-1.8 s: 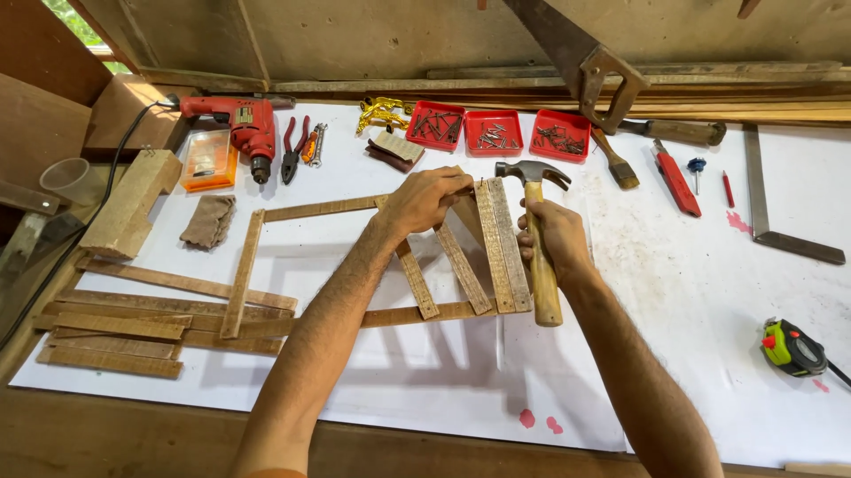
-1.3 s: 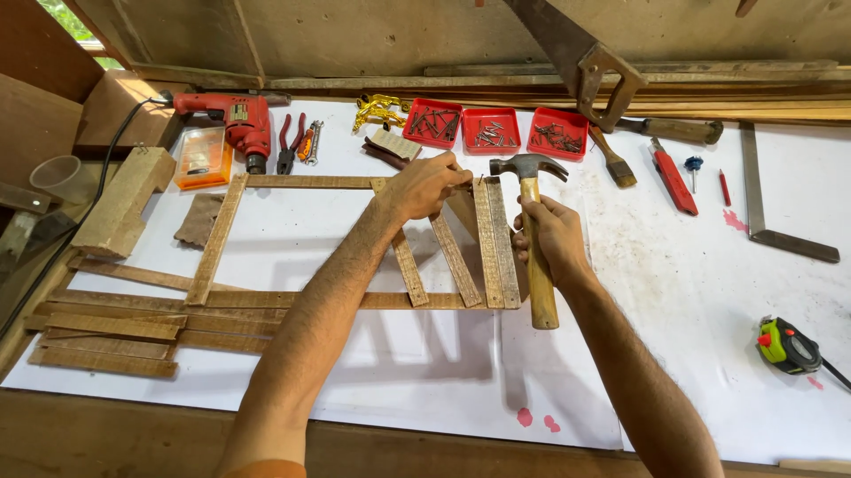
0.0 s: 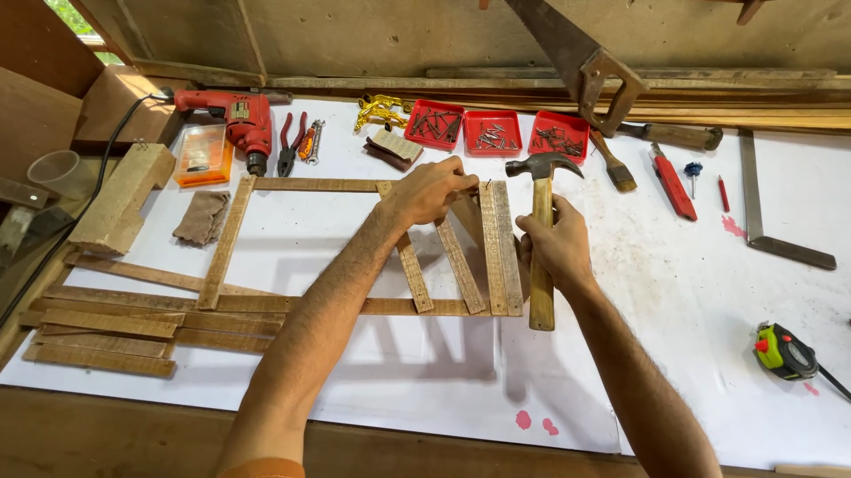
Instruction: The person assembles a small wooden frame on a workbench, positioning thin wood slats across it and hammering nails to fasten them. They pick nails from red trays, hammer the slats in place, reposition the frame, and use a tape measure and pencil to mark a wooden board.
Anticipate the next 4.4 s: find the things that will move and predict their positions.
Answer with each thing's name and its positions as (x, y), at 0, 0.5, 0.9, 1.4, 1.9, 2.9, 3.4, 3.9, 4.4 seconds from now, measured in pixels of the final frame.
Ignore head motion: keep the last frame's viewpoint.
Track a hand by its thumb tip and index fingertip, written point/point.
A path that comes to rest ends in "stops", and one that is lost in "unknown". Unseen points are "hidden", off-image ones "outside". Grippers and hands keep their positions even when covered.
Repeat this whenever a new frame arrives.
wooden slat frame: (370, 246) (370, 248) (367, 249) (366, 249) (369, 248) (371, 252) (370, 255) (394, 270) (380, 287)
claw hammer with wooden handle: (543, 230) (539, 240) (538, 240) (539, 230) (528, 232) (523, 224) (525, 236) (548, 237) (602, 225)
left hand: (459, 199)/(477, 183) (459, 198)/(475, 186) (456, 198)/(474, 186) (458, 195)/(469, 187) (460, 191)/(477, 186) (462, 197)/(474, 189) (456, 202)/(473, 194) (468, 214)/(479, 197) (556, 199)/(564, 191)
right hand: (519, 217)/(528, 206) (534, 206)/(521, 211) (533, 207)/(522, 214) (528, 199)/(526, 203) (518, 206)/(516, 208) (513, 199)/(516, 199) (514, 212)/(515, 215) (532, 210)/(533, 198) (585, 232)/(597, 208)

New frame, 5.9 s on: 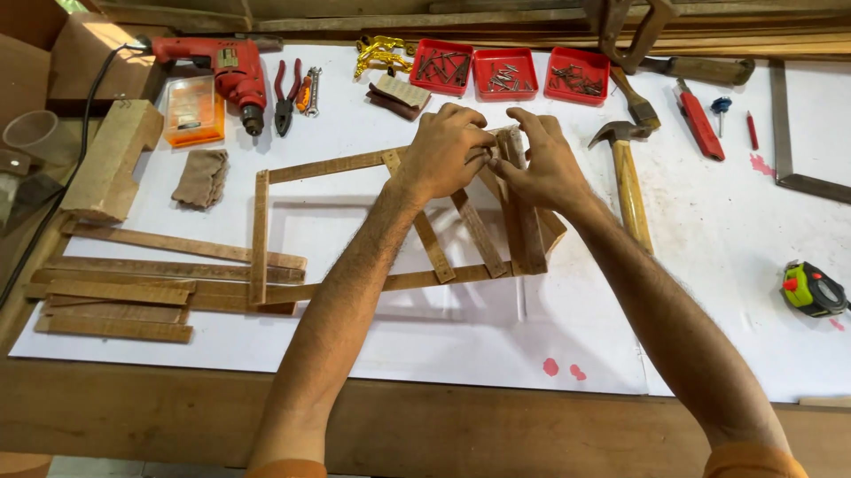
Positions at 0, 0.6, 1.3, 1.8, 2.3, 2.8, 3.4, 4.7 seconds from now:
wooden slat frame: (399, 220) (390, 223) (380, 213) (379, 235) (447, 246) (463, 250) (470, 244) (483, 262)
flat rectangular wooden block: (525, 212) (525, 212) (525, 212) (534, 177) (592, 187) (580, 199) (563, 196) (664, 200)
left hand: (488, 159)/(490, 143) (453, 181)/(438, 136) (422, 133)/(406, 125) (376, 133)/(359, 154) (408, 171)/(388, 168) (491, 214)/(469, 196) (484, 206)/(465, 194) (512, 216)/(499, 189)
right hand: (492, 164)/(510, 111) (483, 180)/(477, 133) (517, 120)/(515, 112) (529, 165)/(539, 150) (600, 170)/(614, 156) (585, 188)/(604, 175) (576, 191)/(592, 163) (640, 253)/(674, 223)

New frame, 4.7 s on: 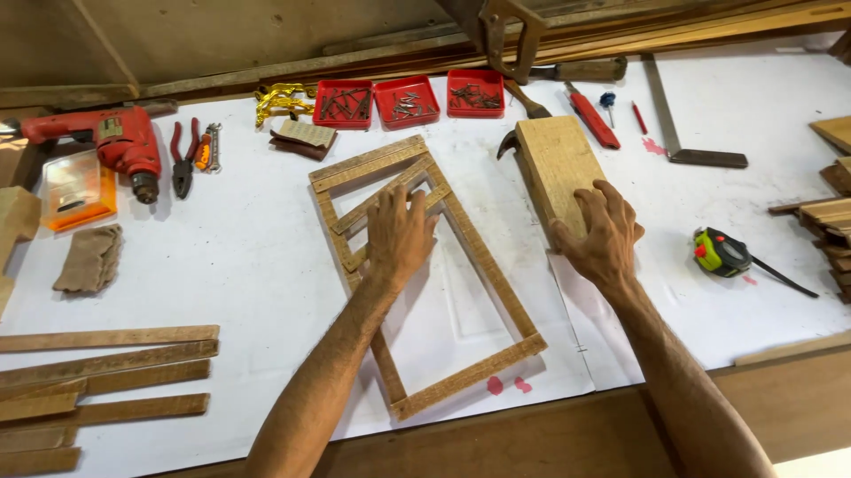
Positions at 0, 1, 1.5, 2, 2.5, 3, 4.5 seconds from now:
wooden slat frame: (420, 272) (413, 271) (425, 266) (396, 255) (358, 227) (348, 218) (345, 225)
claw hammer with wooden handle: (513, 149) (539, 185) (523, 175) stops
flat rectangular wooden block: (566, 181) (597, 198) (601, 188) (601, 188) (601, 188) (601, 188) (587, 186)
green and black tape measure: (721, 252) (721, 252) (721, 252) (721, 252) (721, 252) (721, 252) (687, 248)
left hand: (437, 221)/(419, 199) (565, 269)/(554, 218) (464, 218)/(453, 192) (376, 211)/(358, 211) (334, 207)/(307, 205) (318, 200)/(294, 183) (650, 238)/(635, 225)
right hand: (557, 231)/(577, 198) (586, 244)/(609, 214) (507, 285)/(520, 278) (483, 222)/(487, 214) (417, 170)/(412, 166) (452, 196)/(468, 173) (669, 239)/(691, 219)

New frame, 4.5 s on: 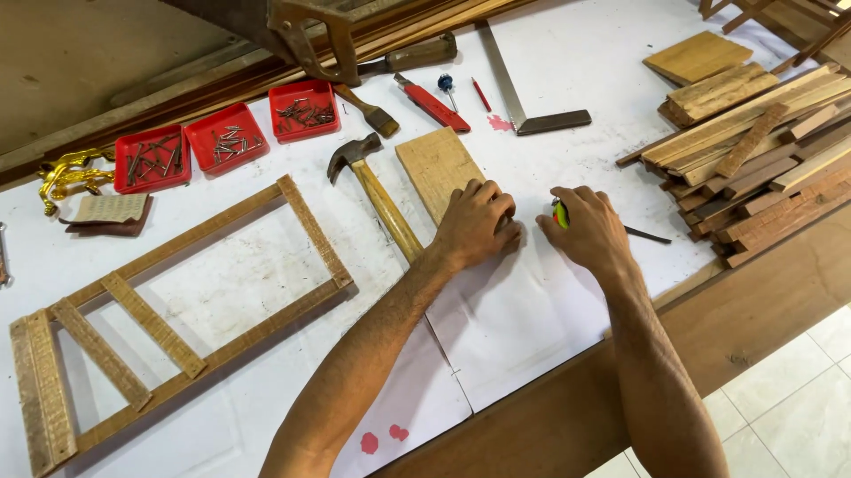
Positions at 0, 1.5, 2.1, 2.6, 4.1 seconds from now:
flat rectangular wooden block: (452, 183) (435, 177) stops
green and black tape measure: (569, 215) (470, 161) (465, 169) (370, 213) (311, 280)
short red pencil: (481, 94) (473, 95) (487, 133) (369, 165) (388, 223)
left hand: (519, 228)/(504, 216) (466, 119)/(461, 129) (471, 127)/(466, 155) (346, 172)/(370, 186) (297, 278)/(286, 281)
right hand: (538, 223)/(555, 195) (478, 104)/(484, 102) (477, 129)/(471, 123) (375, 186)/(365, 182) (366, 242)/(380, 253)

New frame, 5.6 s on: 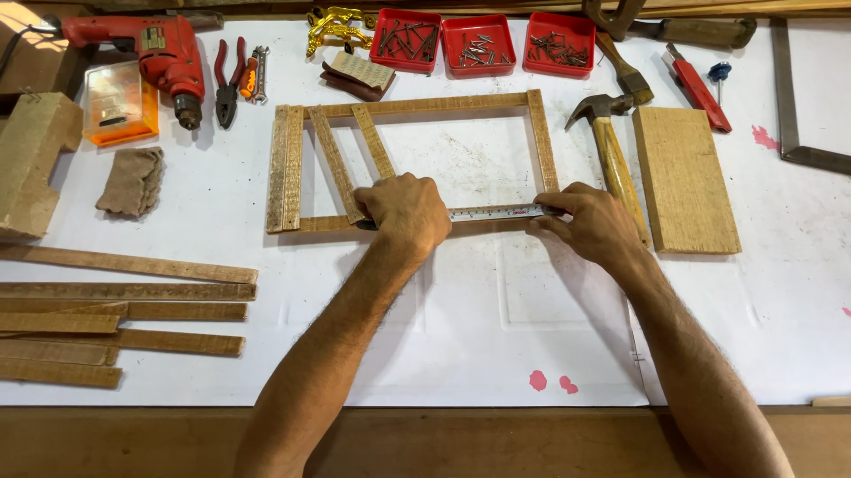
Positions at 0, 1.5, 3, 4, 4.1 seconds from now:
green and black tape measure: (396, 216) (365, 211) (372, 217) stops
short red pencil: (565, 212) (564, 210) (456, 188) stops
left hand: (429, 221)/(408, 226) (398, 215)/(376, 210) (410, 225)/(385, 217) (404, 230)/(384, 224) (402, 231)/(383, 225)
right hand: (534, 228)/(540, 206) (543, 221)/(545, 202) (434, 199)/(439, 204) (435, 203)/(441, 214) (435, 203)/(440, 213)

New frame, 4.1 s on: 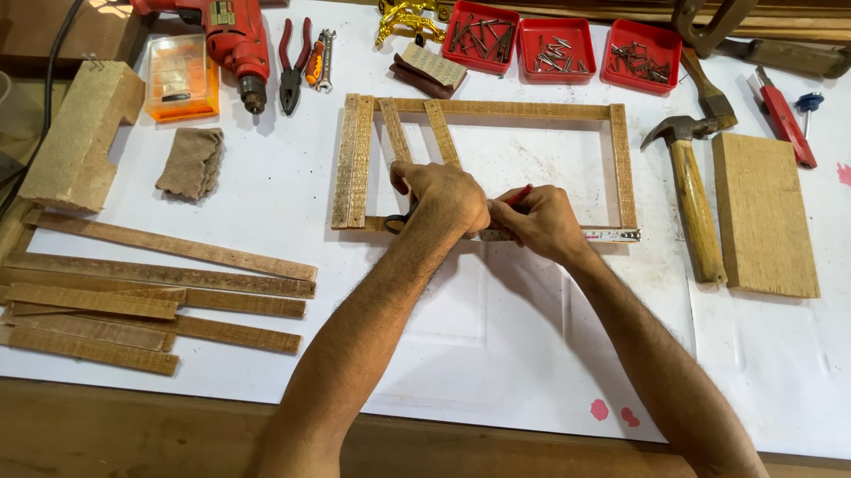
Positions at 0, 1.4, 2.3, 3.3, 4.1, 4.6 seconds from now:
green and black tape measure: (425, 219) (420, 219) (426, 208) (436, 103) (438, 104) (465, 121)
short red pencil: (516, 197) (538, 180) (648, 230) (645, 116) (638, 115) (632, 122)
left hand: (456, 232)/(436, 223) (450, 234)/(431, 225) (469, 217)/(445, 201) (448, 109)/(441, 101) (467, 109)/(446, 104) (500, 113)/(472, 113)
right hand: (494, 205)/(496, 216) (521, 174)/(512, 184) (622, 234)/(616, 224) (622, 108)/(630, 105) (618, 113)/(620, 104) (605, 119)/(604, 111)

